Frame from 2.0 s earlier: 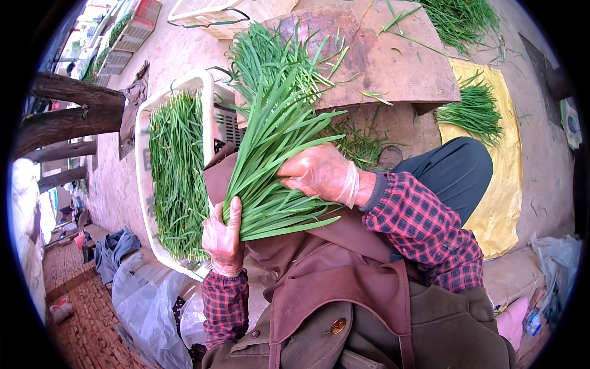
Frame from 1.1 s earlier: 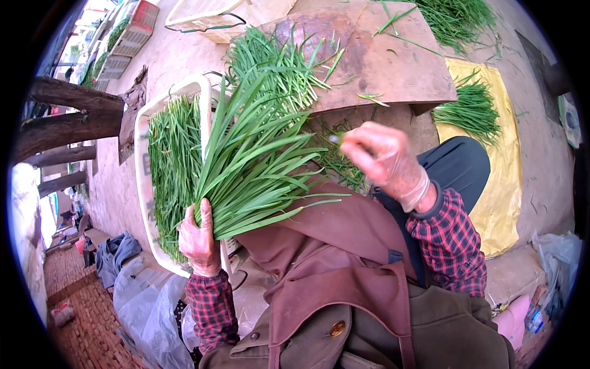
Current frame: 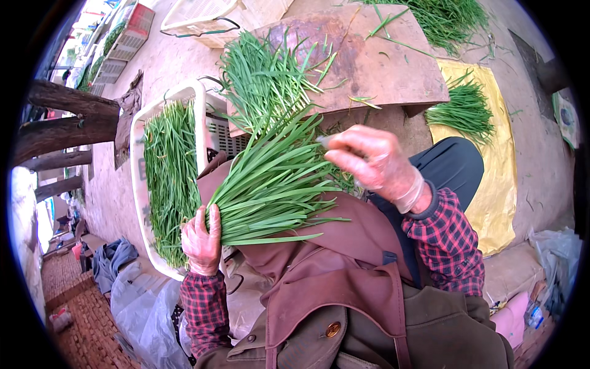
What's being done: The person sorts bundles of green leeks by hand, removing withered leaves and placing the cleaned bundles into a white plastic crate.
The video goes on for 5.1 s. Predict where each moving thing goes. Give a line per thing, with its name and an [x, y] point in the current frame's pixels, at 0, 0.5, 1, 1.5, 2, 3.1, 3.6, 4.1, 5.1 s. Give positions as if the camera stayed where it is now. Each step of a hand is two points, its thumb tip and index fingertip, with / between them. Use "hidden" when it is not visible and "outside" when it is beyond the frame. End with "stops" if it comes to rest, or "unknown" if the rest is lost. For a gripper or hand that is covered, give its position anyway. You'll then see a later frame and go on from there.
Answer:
bunch of green leeks: [265, 188] [244, 187] [256, 193] [258, 203] [276, 198] [295, 195] [225, 164] [206, 134] [208, 125]
left hand: [210, 223]/[213, 204] [249, 253]/[247, 237] [263, 260]/[264, 244] [271, 258]/[270, 243] [273, 259]/[271, 248] [275, 257]/[275, 250] [241, 219]/[249, 203] [220, 156]/[232, 136] [245, 142]/[247, 128]
right hand: [335, 157]/[336, 150] [359, 117]/[355, 120] [352, 129]/[349, 128] [285, 195]/[273, 176] [306, 150]/[298, 135] [271, 132]/[288, 129] [331, 67]/[331, 55] [272, 195]/[262, 175] [334, 161]/[333, 159]

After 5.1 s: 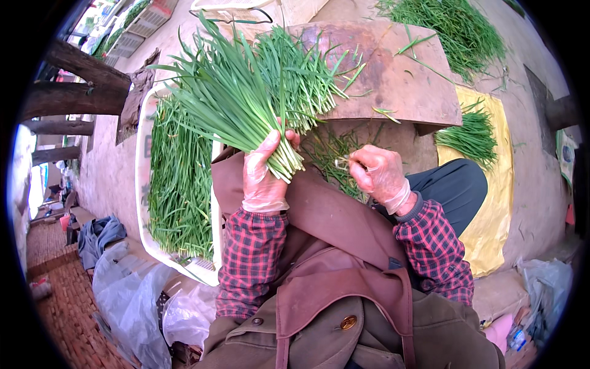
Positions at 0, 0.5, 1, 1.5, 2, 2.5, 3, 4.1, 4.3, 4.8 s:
bunch of green leeks: [238, 109] [245, 102] [245, 102] [233, 104] [278, 96] [318, 112] [321, 113] [383, 102] [389, 94] [385, 94]
left hand: [273, 132]/[275, 119] [292, 132]/[281, 116] [286, 131]/[282, 117] [274, 127]/[272, 115] [315, 145]/[313, 127] [325, 159]/[331, 136] [331, 175]/[341, 154] [324, 140]/[333, 108] [329, 144]/[335, 112] [326, 143]/[331, 106]
right hand: [354, 164]/[354, 163] [301, 163]/[302, 156] [311, 162]/[313, 160] [364, 163]/[371, 164] [334, 151]/[338, 123] [352, 130]/[343, 111] [357, 113]/[351, 104] [348, 147]/[342, 121] [350, 129]/[345, 107] [341, 133]/[340, 113]

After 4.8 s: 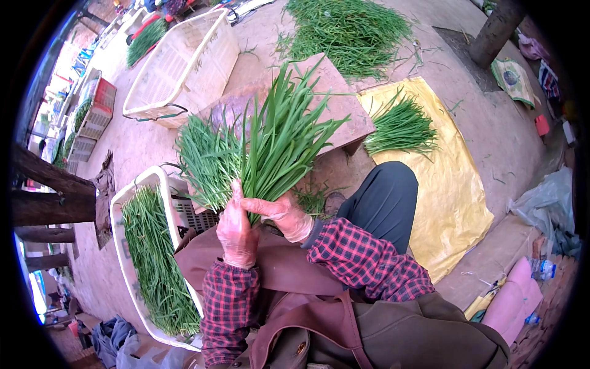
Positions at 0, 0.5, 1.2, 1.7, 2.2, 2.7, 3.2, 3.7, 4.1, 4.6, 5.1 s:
bunch of green leeks: [277, 149] [269, 165] [253, 182] [257, 185] [240, 181] [234, 177] [264, 164] [361, 98] [438, 131] [407, 137] [407, 137]
left hand: [249, 210]/[236, 182] [226, 218]/[221, 197] [204, 218]/[207, 198] [208, 219]/[212, 200] [193, 223]/[193, 202] [196, 219]/[189, 201] [226, 210]/[217, 186] [305, 191]/[274, 134] [225, 187]/[210, 162] [190, 195]/[177, 183] [189, 194]/[178, 185]
right hand: [246, 203]/[243, 185] [244, 224]/[236, 203] [336, 142]/[331, 139] [291, 154]/[293, 157] [335, 140]/[332, 149] [292, 203]/[292, 204] [251, 241]/[239, 208] [316, 122]/[312, 117] [422, 124]/[425, 124] [390, 144]/[396, 153] [385, 147]/[393, 152]

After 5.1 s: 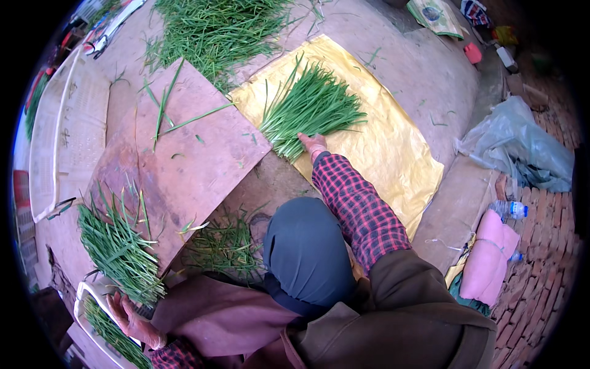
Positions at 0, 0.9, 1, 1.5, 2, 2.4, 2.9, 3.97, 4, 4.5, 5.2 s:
bunch of green leeks: hidden hidden hidden hidden [133, 243] [128, 249] [129, 229] [123, 215] [124, 213] [167, 136] [147, 264]
left hand: [122, 302]/[108, 296] [119, 303]/[108, 297] [120, 303]/[108, 297] [123, 297]/[111, 294] [141, 267]/[132, 269] [142, 261]/[135, 257] [144, 260]/[134, 258] [155, 260]/[122, 265] [154, 260]/[123, 265] [152, 257]/[122, 264] [180, 262]/[175, 254]
right hand: [297, 133]/[308, 133] [302, 151]/[295, 138] [302, 149]/[294, 136] [324, 118]/[323, 110] [154, 244]/[160, 219] [145, 265]/[151, 249] [153, 227]/[158, 220] [158, 219]/[155, 208] [158, 218]/[156, 207] [196, 166]/[204, 153] [198, 294]/[187, 264]

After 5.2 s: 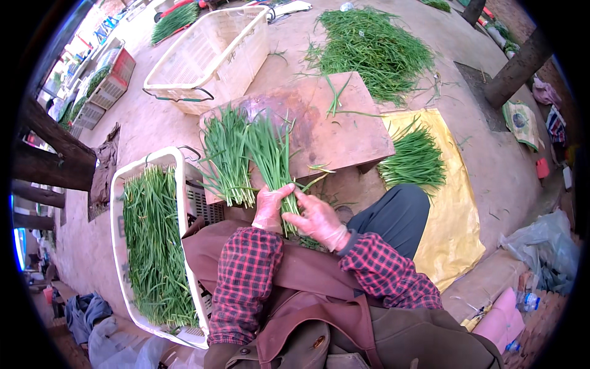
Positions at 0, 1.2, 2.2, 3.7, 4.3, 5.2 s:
bunch of green leeks: [274, 166] [263, 101] [227, 190] [201, 191] [196, 196] [195, 200]
left hand: [291, 186]/[289, 180] [285, 122]/[271, 107] [202, 165]/[209, 168] [167, 174]/[175, 170] [159, 175]/[167, 171] [159, 180]/[166, 177]
right hand: [291, 214]/[301, 188] [263, 145]/[265, 122] [286, 172]/[281, 171] [288, 190]/[283, 191] [289, 175]/[281, 171] [282, 197]/[280, 180]

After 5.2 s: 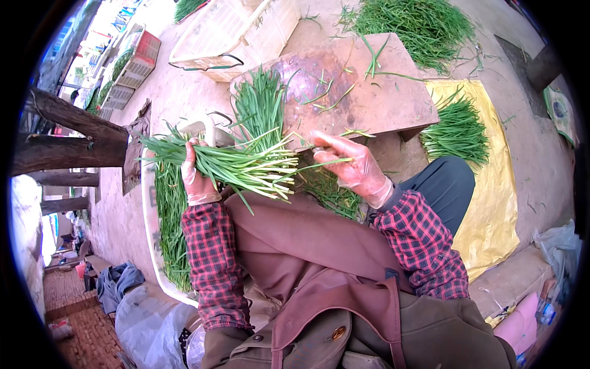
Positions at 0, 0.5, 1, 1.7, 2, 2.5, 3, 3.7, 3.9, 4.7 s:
bunch of green leeks: [224, 164] [224, 161] [223, 159] [226, 162] [236, 156] [239, 153] [237, 155] [244, 152] [237, 149] [235, 152]
left hand: [187, 145]/[194, 142] [189, 143]/[196, 139] [185, 144]/[193, 141] [197, 148]/[208, 145] [203, 147]/[215, 140] [203, 147]/[213, 142] [197, 152]/[211, 148] [206, 154]/[216, 149] [196, 155]/[209, 148] [191, 160]/[204, 152]
right hand: [317, 161]/[316, 142] [306, 170]/[299, 171] [337, 165]/[338, 163] [346, 138]/[342, 144] [297, 159]/[292, 140] [299, 157]/[305, 155] [354, 148]/[353, 153] [334, 142]/[331, 145] [344, 152]/[349, 150] [323, 157]/[319, 155]

